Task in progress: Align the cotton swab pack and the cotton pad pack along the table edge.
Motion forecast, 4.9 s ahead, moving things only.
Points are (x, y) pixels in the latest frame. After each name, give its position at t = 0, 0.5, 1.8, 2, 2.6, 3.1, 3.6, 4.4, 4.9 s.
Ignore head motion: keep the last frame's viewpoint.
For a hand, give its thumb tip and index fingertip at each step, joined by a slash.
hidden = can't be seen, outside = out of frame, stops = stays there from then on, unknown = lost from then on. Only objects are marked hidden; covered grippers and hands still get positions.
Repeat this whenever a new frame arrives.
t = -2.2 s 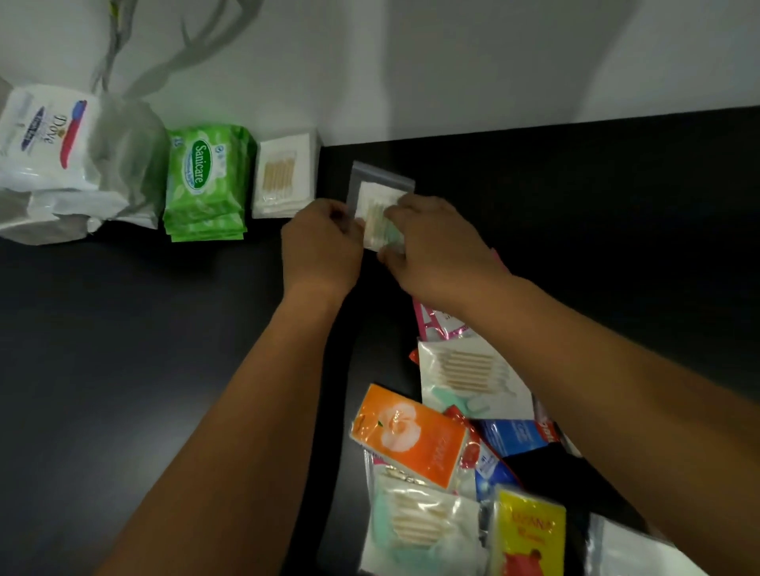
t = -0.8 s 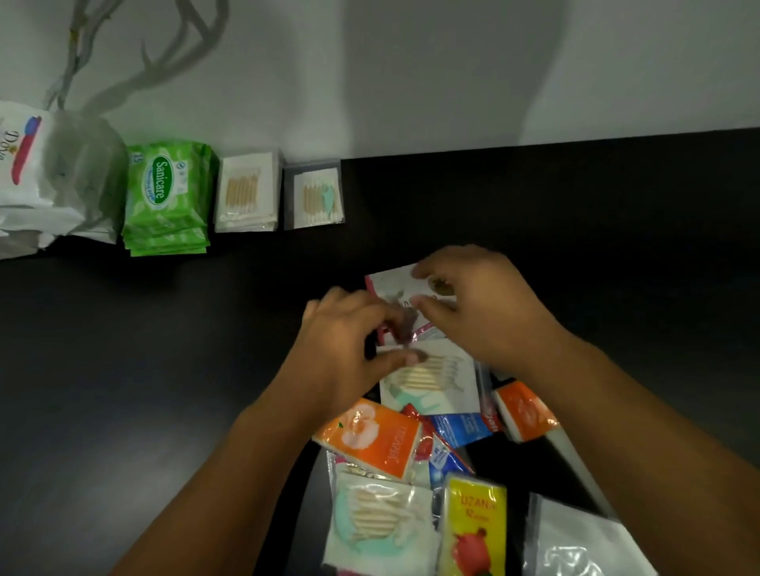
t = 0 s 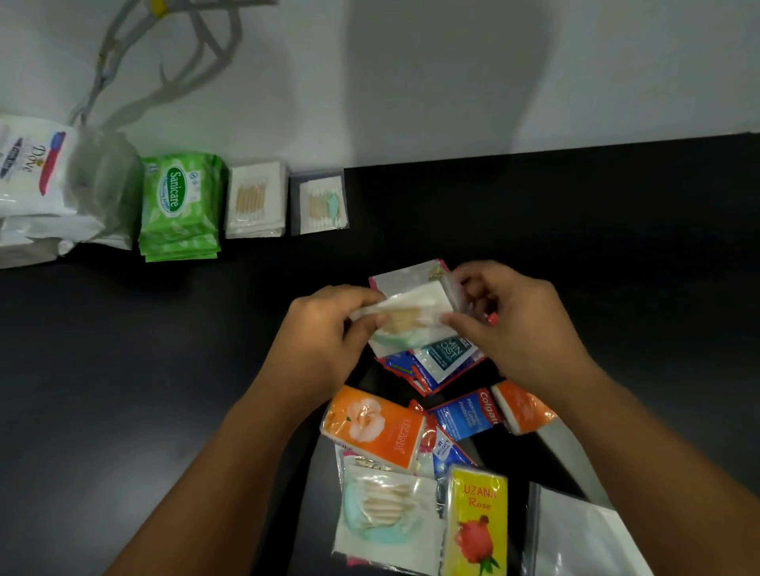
clear cotton swab pack with floss pick: (410, 317) (329, 206) (318, 204) (318, 204) (318, 204) (318, 204) (318, 204) hidden hidden
clear cotton swab pack with teal pad: (389, 513) (389, 513) (389, 513) (389, 513) (397, 504) (388, 429) (335, 261) (315, 201) (314, 198)
left hand: (379, 315)/(384, 299) (339, 242)/(318, 209) (346, 298)/(343, 278) (381, 417)/(384, 392) (404, 526)/(390, 477) (343, 429)/(350, 425) (319, 288)/(292, 261) (315, 228)/(300, 208) (318, 223)/(302, 200)
right hand: (444, 320)/(450, 282) (357, 222)/(354, 222) (369, 288)/(369, 267) (398, 391)/(392, 375) (424, 507)/(421, 466) (433, 388)/(422, 369) (365, 291)/(364, 288) (340, 208)/(345, 213) (339, 210)/(342, 209)

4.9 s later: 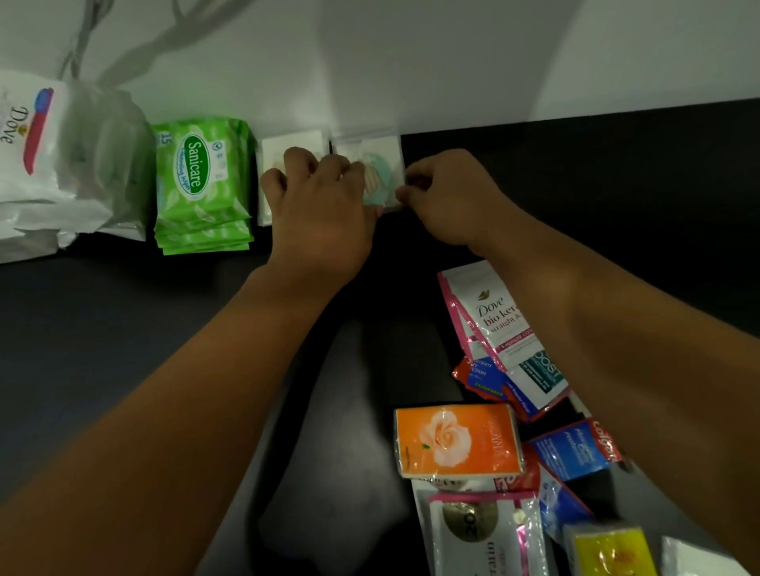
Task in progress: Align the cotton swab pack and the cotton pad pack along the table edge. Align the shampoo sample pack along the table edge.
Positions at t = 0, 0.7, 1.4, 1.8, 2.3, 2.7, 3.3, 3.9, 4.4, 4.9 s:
clear cotton swab pack with teal pad: (374, 172) (400, 154) stops
pink and white Dove sachet: (490, 311) (516, 304) (500, 181) (466, 185) (449, 152) (466, 142) (467, 146) (467, 146) hidden hidden
pink and white Dove sachet: hidden hidden (498, 310) (498, 310) (498, 310) (498, 310) (510, 312) (504, 223) (453, 138) (463, 143)
left hand: (373, 204)/(351, 175) (527, 343)/(492, 261) (476, 176)/(470, 151) (444, 197)/(436, 191) (434, 184)/(418, 165) (471, 186)/(465, 168) (518, 319)/(508, 268) (486, 228)/(491, 195) (430, 132)/(430, 113) (450, 153)/(443, 136)
right hand: (399, 187)/(399, 187) (531, 309)/(523, 255) (532, 197)/(519, 193) (490, 188)/(503, 153) (469, 171)/(467, 142) (493, 180)/(483, 148) (536, 281)/(518, 261) (527, 219)/(531, 198) (466, 168)/(477, 126) (466, 181)/(474, 143)

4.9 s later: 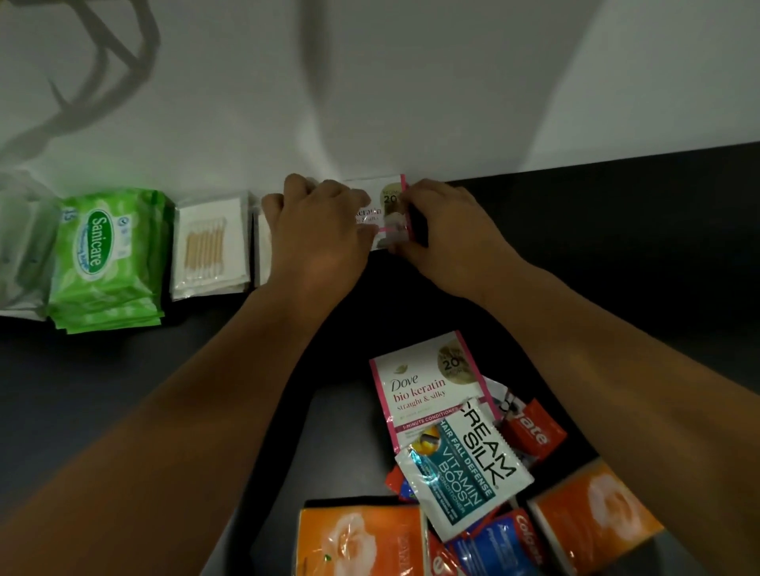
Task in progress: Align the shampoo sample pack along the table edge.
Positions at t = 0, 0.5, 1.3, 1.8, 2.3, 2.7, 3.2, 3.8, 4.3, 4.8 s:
pink and white Dove sachet: (427, 385) (427, 378) (404, 319) (367, 201) (368, 216) (390, 215) (399, 216) stops
teal and white Cream Silk sachet: (463, 470) (463, 470) (463, 470) (463, 470) (463, 470) (463, 470) (493, 509) (499, 460) (501, 257) (470, 231)
left hand: (368, 220)/(363, 201) (429, 399)/(418, 318) (381, 341)/(380, 297) (346, 203)/(340, 172) (330, 220)/(335, 195) (373, 224)/(376, 191) (465, 488)/(453, 399) (471, 448)/(462, 397) (462, 264)/(452, 226) (452, 266)/(444, 245)
right hand: (386, 247)/(396, 206) (440, 385)/(423, 310) (435, 313)/(431, 295) (401, 192)/(401, 174) (396, 225)/(392, 194) (415, 231)/(410, 219) (498, 450)/(517, 424) (507, 429)/(502, 429) (513, 265)/(525, 207) (477, 267)/(475, 232)

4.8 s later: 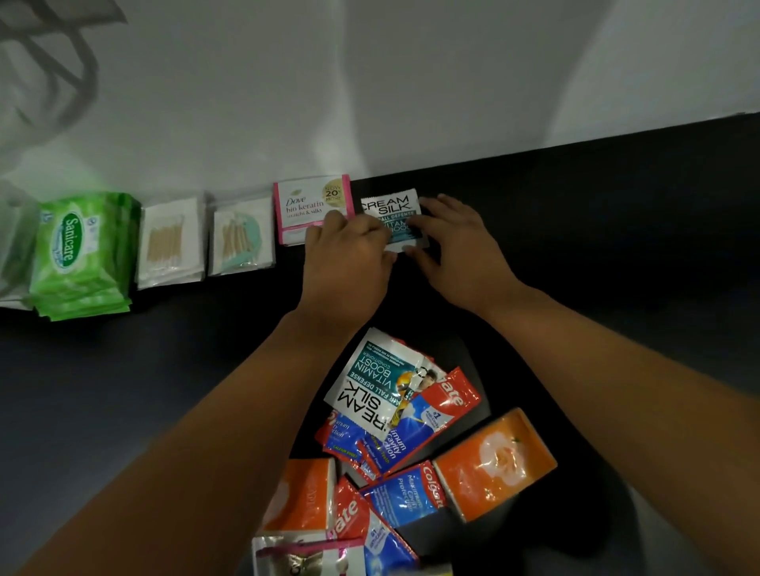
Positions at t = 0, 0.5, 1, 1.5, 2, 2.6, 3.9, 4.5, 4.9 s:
teal and white Cream Silk sachet: (394, 220) (380, 198) (375, 197) (375, 197) (375, 197) hidden hidden hidden hidden
teal and white Cream Silk sachet: (376, 382) (376, 382) (376, 382) (374, 376) (378, 248) (384, 195) (381, 196) hidden hidden
teal and yellow Cream Silk sachet: hidden hidden hidden hidden (385, 384) (385, 384) (389, 376) (375, 182) (387, 192)
left hand: (386, 252)/(381, 233) (382, 233)/(368, 210) (375, 377)/(376, 305) (374, 402)/(378, 303) (360, 254)/(357, 248) (370, 195)/(364, 181) (382, 396)/(387, 321) (380, 192)/(341, 154) (368, 197)/(369, 180)
right hand: (411, 252)/(412, 221) (410, 224)/(400, 193) (390, 332)/(399, 315) (379, 390)/(398, 345) (408, 244)/(409, 229) (406, 202)/(408, 203) (396, 381)/(412, 346) (406, 195)/(406, 167) (406, 201)/(405, 179)

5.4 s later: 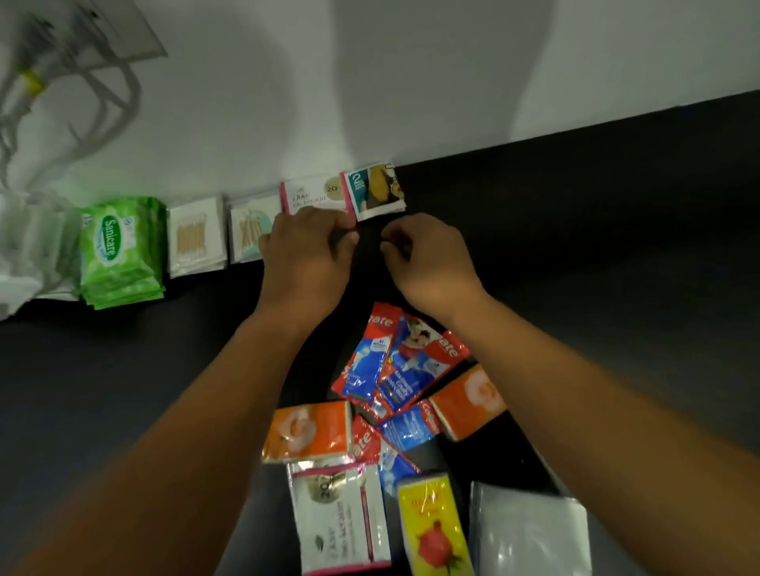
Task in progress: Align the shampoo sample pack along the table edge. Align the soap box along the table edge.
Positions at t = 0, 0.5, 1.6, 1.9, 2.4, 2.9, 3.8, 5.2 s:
orange tissue pack with rose print: (308, 431) (310, 428) (397, 295) (442, 225) (429, 182) (432, 200) stops
orange tissue pack with rose print: (470, 400) (470, 400) (470, 400) (470, 400) (470, 400) (470, 400) (475, 409) (435, 169)
left hand: (351, 234)/(351, 227) (300, 431)/(297, 384) (392, 313)/(356, 284) (435, 230)/(425, 218) (428, 202)/(414, 190) (433, 257)/(423, 241) (456, 417)/(462, 372) (418, 186)/(409, 189)
right hand: (384, 242)/(383, 228) (331, 429)/(328, 387) (427, 318)/(428, 293) (450, 259)/(447, 244) (447, 207)/(442, 179) (465, 266)/(460, 235) (486, 396)/(484, 353) (449, 199)/(451, 184)

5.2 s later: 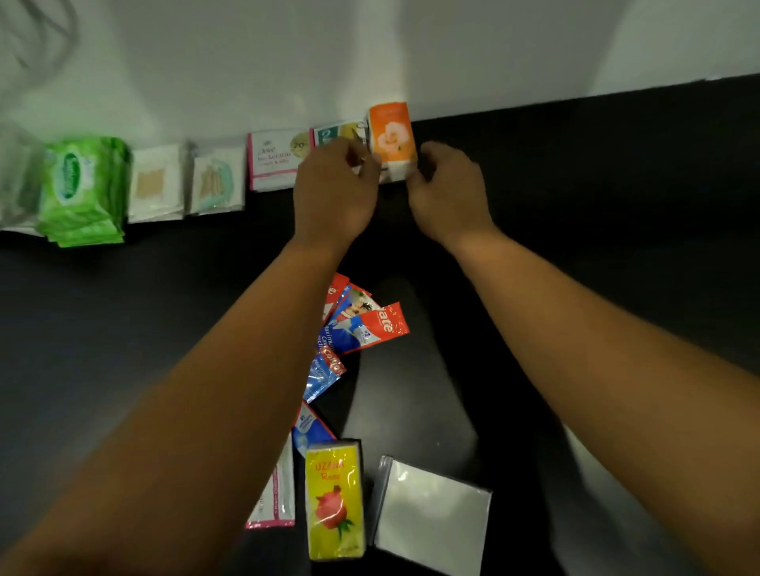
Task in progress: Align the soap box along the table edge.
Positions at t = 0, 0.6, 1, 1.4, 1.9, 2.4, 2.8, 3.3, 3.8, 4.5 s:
orange tissue pack with rose print: (391, 133) (375, 150) (375, 150) (375, 150) hidden hidden hidden hidden hidden hidden
yellow tissue pack with red rose: (334, 500) (334, 500) (333, 504) (345, 350) (389, 144) (390, 121) (387, 126) stops
pink and white Dove sachet: (275, 493) (275, 493) (275, 493) (275, 493) (275, 493) (275, 493) (275, 493) (260, 475) (242, 448) (230, 178)
left hand: (371, 150)/(366, 153) (321, 436)/(326, 403) (326, 486)/(331, 452) (331, 333)/(309, 294) (380, 155)/(375, 166) (383, 137)/(383, 136) (312, 176)/(317, 175) (237, 456)/(237, 416) (218, 459)/(210, 451) (213, 186)/(174, 138)
right hand: (410, 169)/(417, 152) (339, 452)/(346, 397) (338, 477)/(341, 440) (368, 376)/(351, 377) (411, 174)/(402, 168) (412, 156)/(404, 154) (367, 198)/(371, 171) (257, 448)/(256, 404) (252, 442)/(247, 439) (265, 198)/(262, 195)

